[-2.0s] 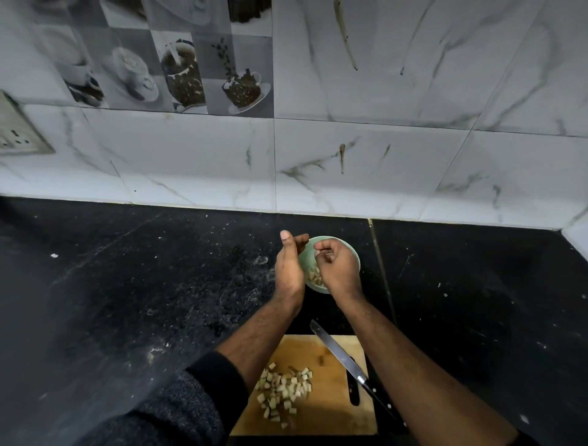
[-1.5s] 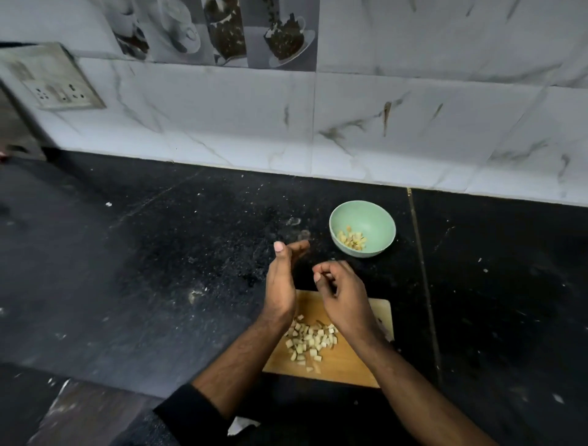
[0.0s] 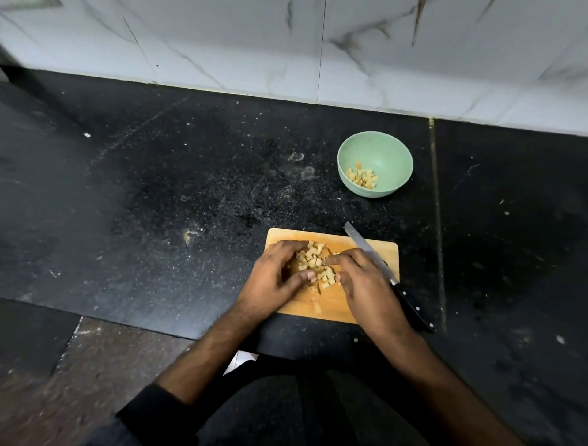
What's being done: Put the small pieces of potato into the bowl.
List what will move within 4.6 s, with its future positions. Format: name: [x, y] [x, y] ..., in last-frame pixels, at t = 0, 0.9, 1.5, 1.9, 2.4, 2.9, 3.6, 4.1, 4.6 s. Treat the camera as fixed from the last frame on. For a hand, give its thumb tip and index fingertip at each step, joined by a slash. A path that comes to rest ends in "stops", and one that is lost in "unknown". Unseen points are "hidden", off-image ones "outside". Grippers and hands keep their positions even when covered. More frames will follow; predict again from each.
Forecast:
handful of diced potato: [317, 265] [336, 251] [350, 241] [376, 169] [367, 175] stops
small handful of diced potato: hidden hidden hidden [328, 269] [328, 269] [328, 269] [328, 269] [328, 269] [311, 268]
left hand: [314, 271]/[308, 243] [280, 230]/[296, 228] [323, 190]/[357, 196] [336, 126]/[376, 131] [339, 111]/[375, 121] [330, 124]/[365, 130] [315, 246]/[319, 243] [302, 255]/[304, 246] [296, 267]/[302, 258]
right hand: [339, 274]/[327, 259] [306, 257]/[312, 258] [340, 208]/[331, 209] [376, 150]/[365, 148] [384, 131]/[376, 127] [380, 137]/[377, 139] [329, 291]/[351, 257] [332, 283]/[330, 271] [319, 274]/[319, 252]

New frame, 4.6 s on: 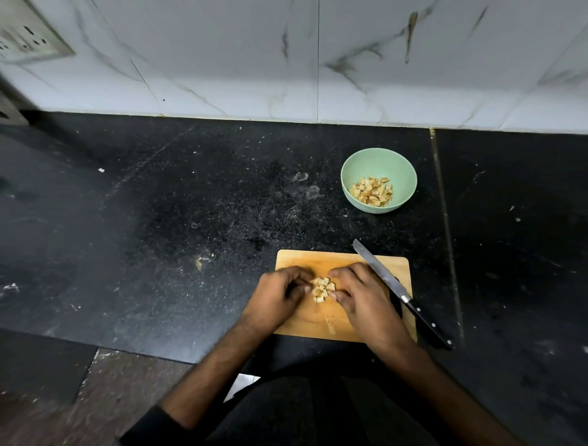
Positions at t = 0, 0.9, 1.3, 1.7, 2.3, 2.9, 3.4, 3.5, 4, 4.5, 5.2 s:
small handful of diced potato: [322, 289] [332, 302] [335, 290] [350, 268] [372, 191] [372, 191] [372, 191] [372, 191] [372, 191] [372, 191] hidden
few potato cubes: hidden hidden hidden [348, 304] [348, 304] [348, 304] [348, 304] [348, 304] hidden hidden [378, 188]
left hand: [307, 288]/[312, 279] [308, 259]/[314, 262] [320, 263]/[323, 259] [323, 233]/[347, 242] [313, 149]/[353, 154] [307, 155]/[353, 161] [331, 228]/[340, 229] [333, 245]/[339, 244] [320, 315]/[319, 309] [322, 300]/[318, 292] [362, 216]/[358, 195]
right hand: [330, 295]/[329, 272] [346, 316]/[321, 301] [332, 290]/[326, 286] [351, 263]/[343, 255] [395, 153]/[377, 160] [382, 174]/[381, 166] [355, 266]/[348, 262] [349, 295]/[345, 285] [340, 295]/[324, 285] [352, 307]/[336, 298] [384, 199]/[381, 189]

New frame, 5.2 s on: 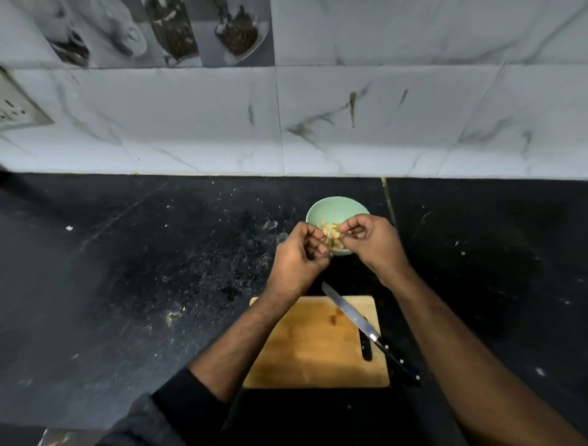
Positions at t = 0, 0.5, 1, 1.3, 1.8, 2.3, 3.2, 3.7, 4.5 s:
knife with black handle: [371, 334] [371, 334] [365, 322] [373, 332] [348, 336] [363, 337] [376, 347] stops
left hand: [325, 259]/[320, 240] [317, 225]/[325, 221] [335, 304]/[338, 300] [352, 323]/[350, 312] [343, 321]/[339, 317] [352, 317]/[351, 324] [302, 337]/[262, 316] [309, 339]/[270, 311] [330, 268]/[325, 236]
right hand: [345, 242]/[341, 233] [342, 210]/[339, 205] [364, 319]/[367, 317] [368, 336]/[370, 325] [341, 342]/[351, 324] [357, 344]/[361, 332] [359, 353]/[372, 326] [366, 358]/[378, 334] [346, 261]/[357, 234]

